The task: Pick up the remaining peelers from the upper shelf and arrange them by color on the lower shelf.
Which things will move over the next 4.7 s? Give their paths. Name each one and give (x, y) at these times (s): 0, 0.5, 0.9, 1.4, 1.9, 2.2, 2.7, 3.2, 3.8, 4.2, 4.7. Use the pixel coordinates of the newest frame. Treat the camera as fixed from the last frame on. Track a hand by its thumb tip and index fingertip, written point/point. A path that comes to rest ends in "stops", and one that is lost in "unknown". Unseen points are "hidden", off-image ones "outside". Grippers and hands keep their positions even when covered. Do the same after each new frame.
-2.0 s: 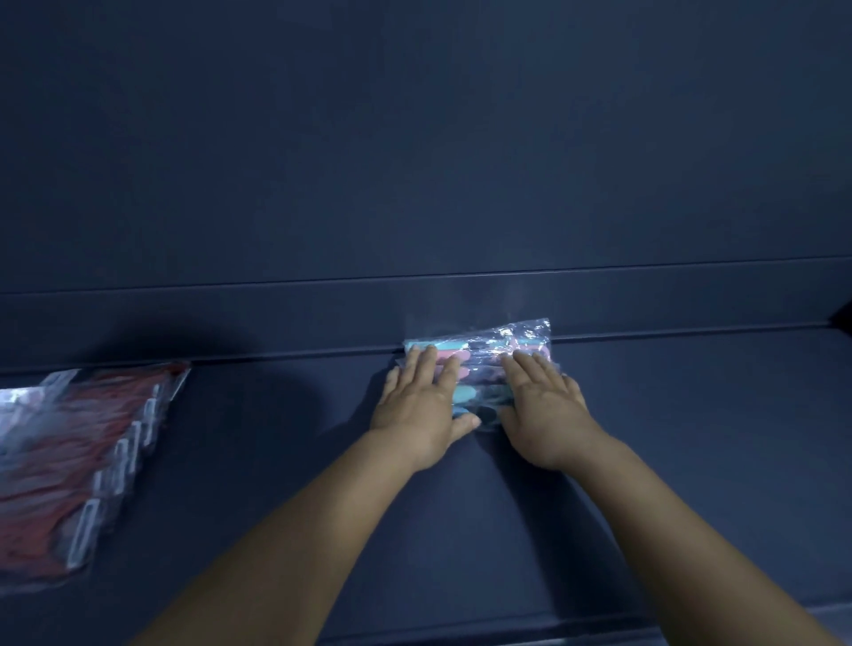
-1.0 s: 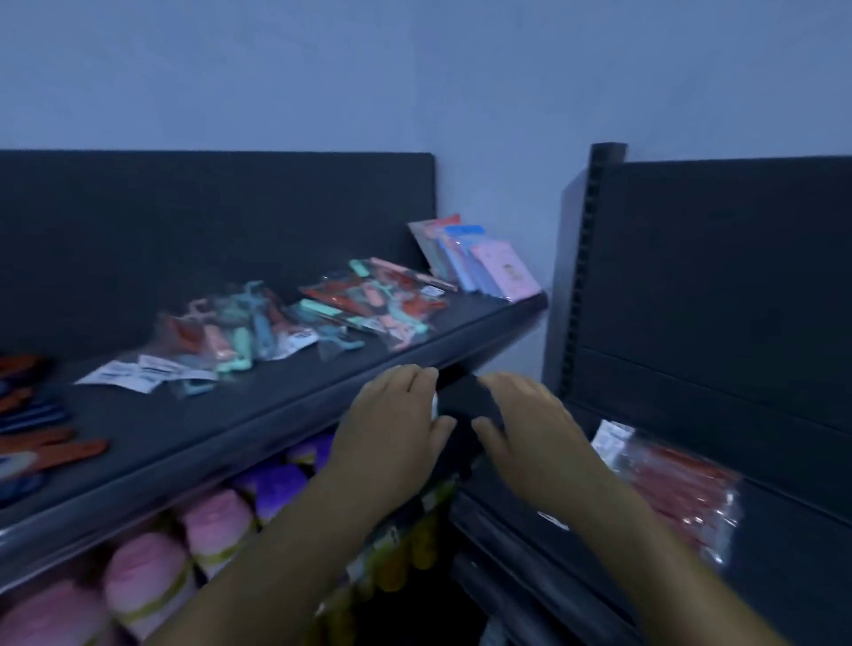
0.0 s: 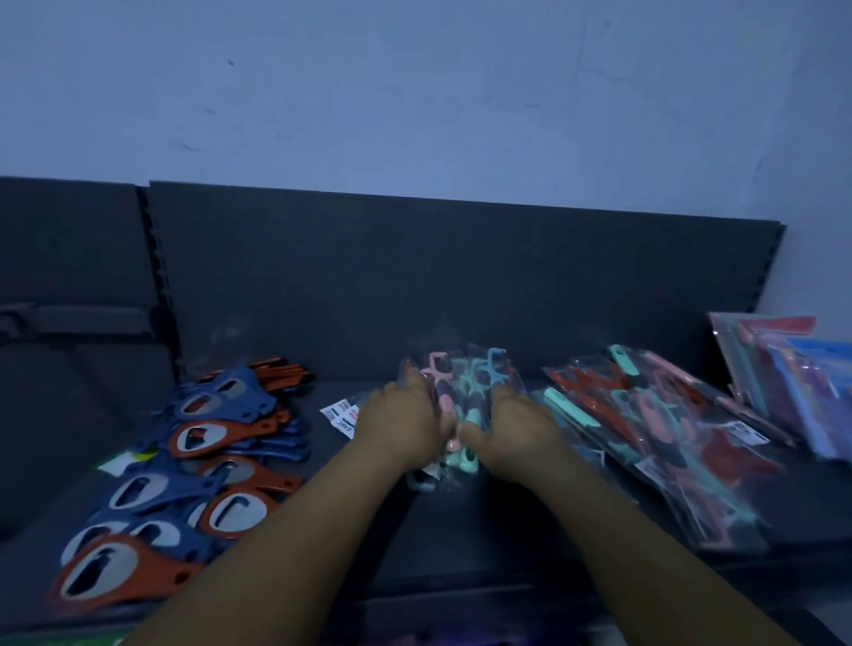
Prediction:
pink peeler in clear bag: (442, 393) (440, 406) (441, 396) (422, 359) (584, 370) outside hidden hidden hidden hidden hidden
pair of bagged mint green peelers: (469, 413) (460, 418) (452, 418) (442, 381) (617, 392) outside hidden hidden hidden hidden hidden
blue peeler in clear bag: (494, 380) (469, 385) (465, 392) (454, 361) (652, 378) hidden hidden hidden hidden hidden hidden
red peeler in labeled bag: hidden (420, 384) (430, 379) (414, 337) (570, 329) outside hidden hidden hidden hidden hidden
left hand: (448, 405)/(408, 365) (432, 410)/(406, 394) (442, 421)/(423, 410) (438, 402)/(422, 362) (601, 445)/(607, 379) outside unknown
right hand: (458, 421)/(496, 394) (452, 413)/(477, 393) (442, 425)/(447, 421) (436, 398)/(437, 362) (601, 431)/(609, 362) outside unknown

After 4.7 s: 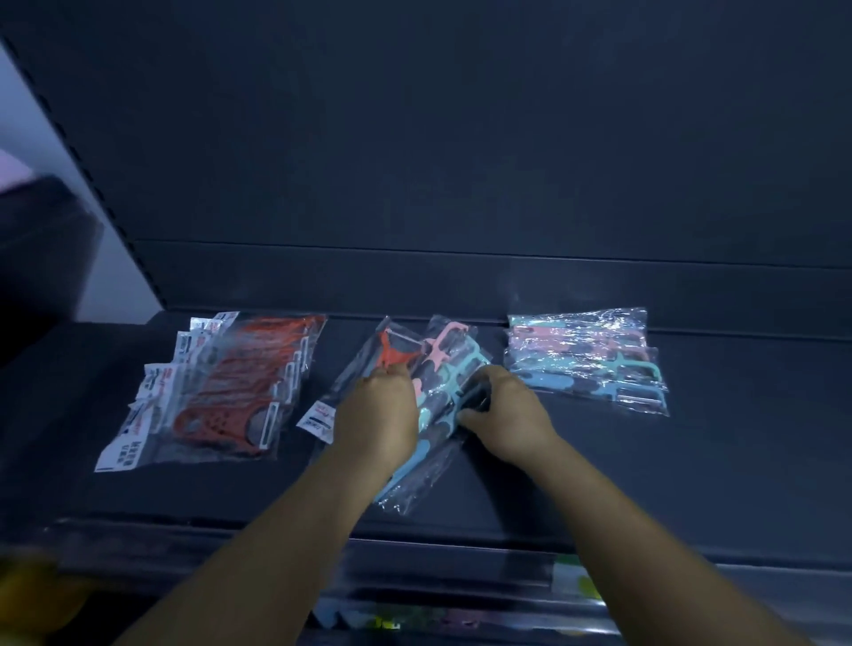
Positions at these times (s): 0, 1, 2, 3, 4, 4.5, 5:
pink peeler in clear bag: (429, 370) (593, 409) (603, 418) (603, 407) stops
pair of bagged mint green peelers: (446, 393) (428, 415) (428, 415) (433, 403) (584, 440) (621, 465) (622, 447)
left hand: (409, 406)/(395, 378) (528, 401)/(549, 380) (572, 408)/(583, 372) (374, 415)/(387, 405) (549, 423)/(553, 393) (600, 445)/(598, 412) (596, 464)/(605, 403)
right hand: (456, 413)/(469, 384) (668, 402)/(663, 414) (643, 405)/(632, 368) (480, 393)/(487, 373) (649, 423)/(655, 439) (706, 460)/(705, 474) (696, 443)/(691, 446)

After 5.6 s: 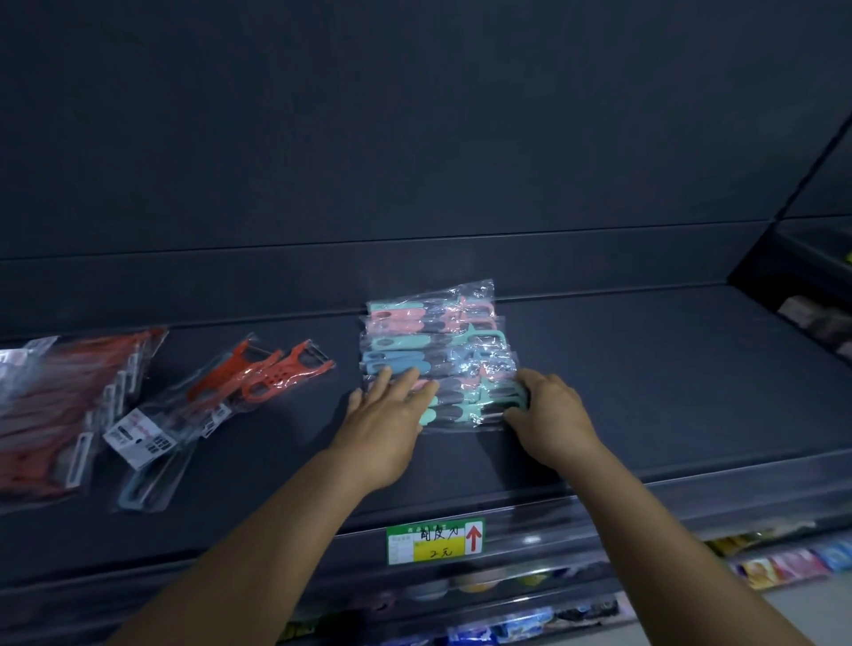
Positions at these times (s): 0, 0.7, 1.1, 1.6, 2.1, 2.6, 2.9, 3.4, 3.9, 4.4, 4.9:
blue peeler in clear bag: (162, 464) (162, 464) (162, 464) (162, 464) (162, 464) (162, 464) (162, 464) (162, 464) (162, 464) (159, 429) (232, 456)
red peeler in labeled bag: (224, 376) (224, 376) (254, 369) (247, 372) (236, 364) (50, 474) (47, 488) (20, 446) stops
red peeler in labeled bag: (280, 374) (280, 374) (295, 373) (295, 391) (282, 393) (201, 371) (133, 399) outside (21, 510) outside outside
left hand: (407, 413)/(435, 366) (388, 404)/(387, 344) (246, 400)/(228, 345) (214, 404)/(213, 372) (200, 395)/(197, 361) outside/(1, 440) outside/(14, 455) outside outside outside/(29, 438) (187, 457)/(223, 391)
right hand: (512, 407)/(515, 373) (447, 391)/(452, 340) (314, 394)/(312, 351) (309, 392)/(304, 355) (282, 403)/(297, 368) (195, 393)/(220, 367) (120, 426)/(146, 393) outside (15, 534)/(54, 497) (159, 486)/(178, 463) (284, 446)/(267, 418)

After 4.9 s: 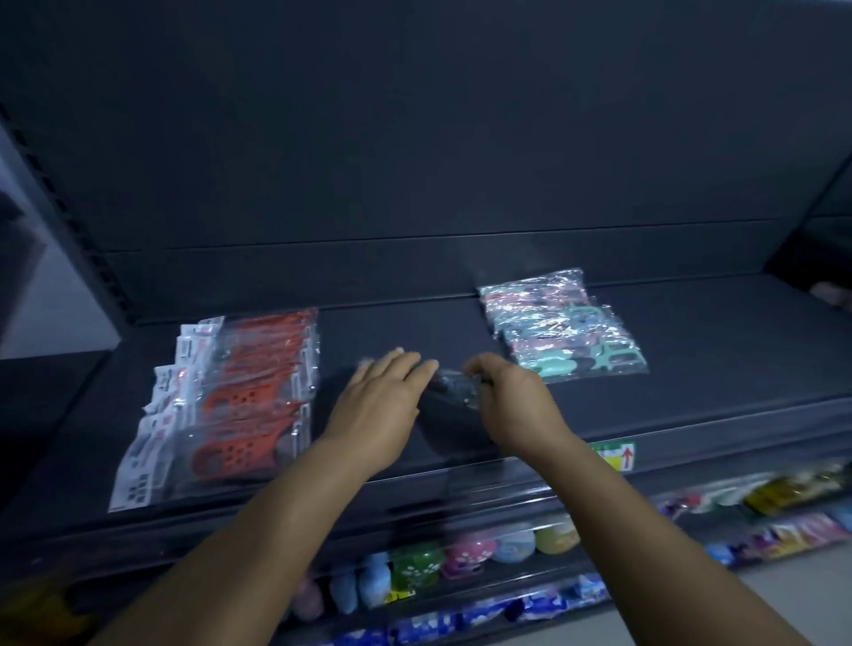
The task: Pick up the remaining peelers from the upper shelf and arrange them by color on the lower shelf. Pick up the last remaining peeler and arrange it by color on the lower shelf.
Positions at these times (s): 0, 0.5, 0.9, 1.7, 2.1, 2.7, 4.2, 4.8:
blue peeler in clear bag: (459, 388) (578, 376) (579, 383) (602, 387) stops
left hand: (415, 392)/(438, 341) (573, 369)/(573, 361) (591, 366)/(571, 328) (491, 345)/(453, 307) (149, 374)/(93, 332) unknown
right hand: (491, 382)/(465, 364) (637, 357)/(624, 351) (632, 364)/(630, 343) (518, 339)/(507, 301) (203, 363)/(192, 308) outside unknown

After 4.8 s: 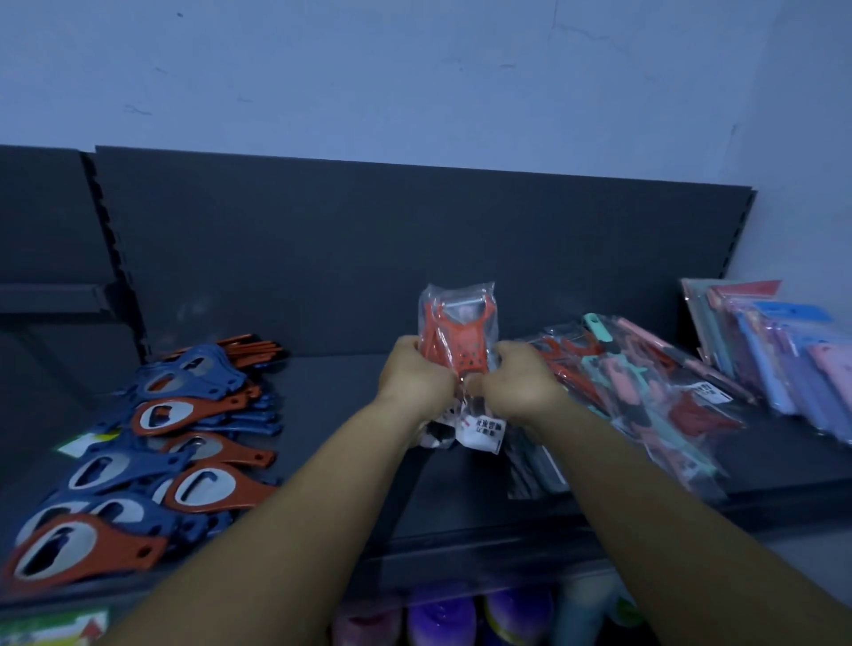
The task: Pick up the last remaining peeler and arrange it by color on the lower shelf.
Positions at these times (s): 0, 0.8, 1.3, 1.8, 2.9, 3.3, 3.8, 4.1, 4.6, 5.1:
red peeler in labeled bag: (437, 340) outside hidden hidden hidden hidden hidden hidden hidden hidden
red peeler in labeled bag: (465, 344) outside hidden hidden hidden hidden hidden hidden hidden hidden
left hand: (462, 374)/(449, 352) outside unknown
right hand: (467, 386)/(466, 379) outside unknown

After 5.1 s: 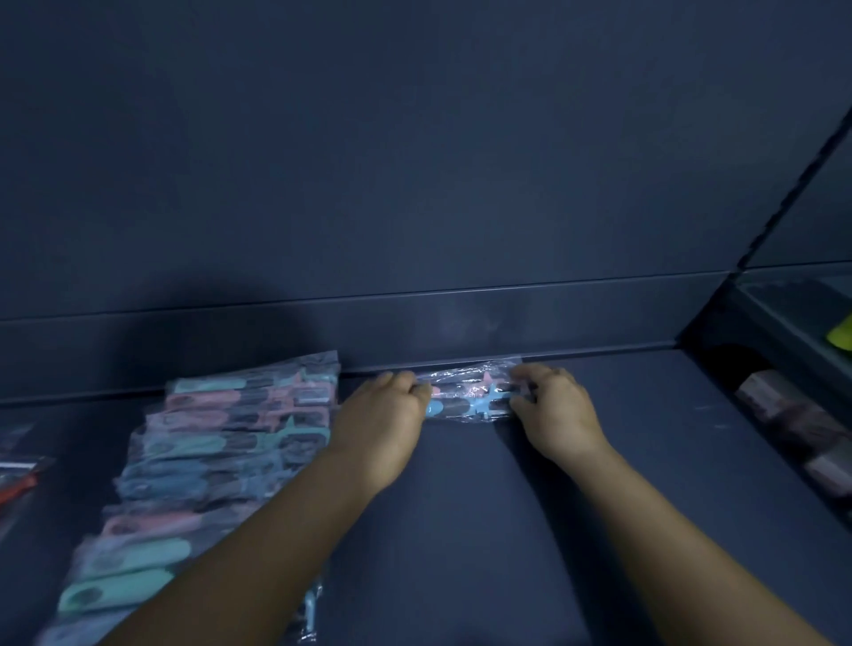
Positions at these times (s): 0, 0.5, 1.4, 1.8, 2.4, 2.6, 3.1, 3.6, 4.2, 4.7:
red peeler in labeled bag: outside outside outside outside (45, 564) (51, 564) (50, 578) (33, 539) outside (19, 487)
pink peeler in clear bag: (459, 382) (441, 366) hidden hidden hidden hidden hidden hidden hidden hidden
blue peeler in clear bag: (459, 406) (444, 390) hidden hidden hidden hidden hidden hidden hidden hidden
left hand: (413, 399)/(426, 363) (392, 401)/(411, 358) (36, 499)/(38, 428) outside outside outside outside outside outside outside
right hand: (520, 399)/(511, 369) (507, 382)/(492, 361) (112, 494)/(133, 439) outside outside/(11, 504) (10, 523)/(18, 504) outside/(20, 506) (20, 497)/(7, 499) outside outside/(4, 426)

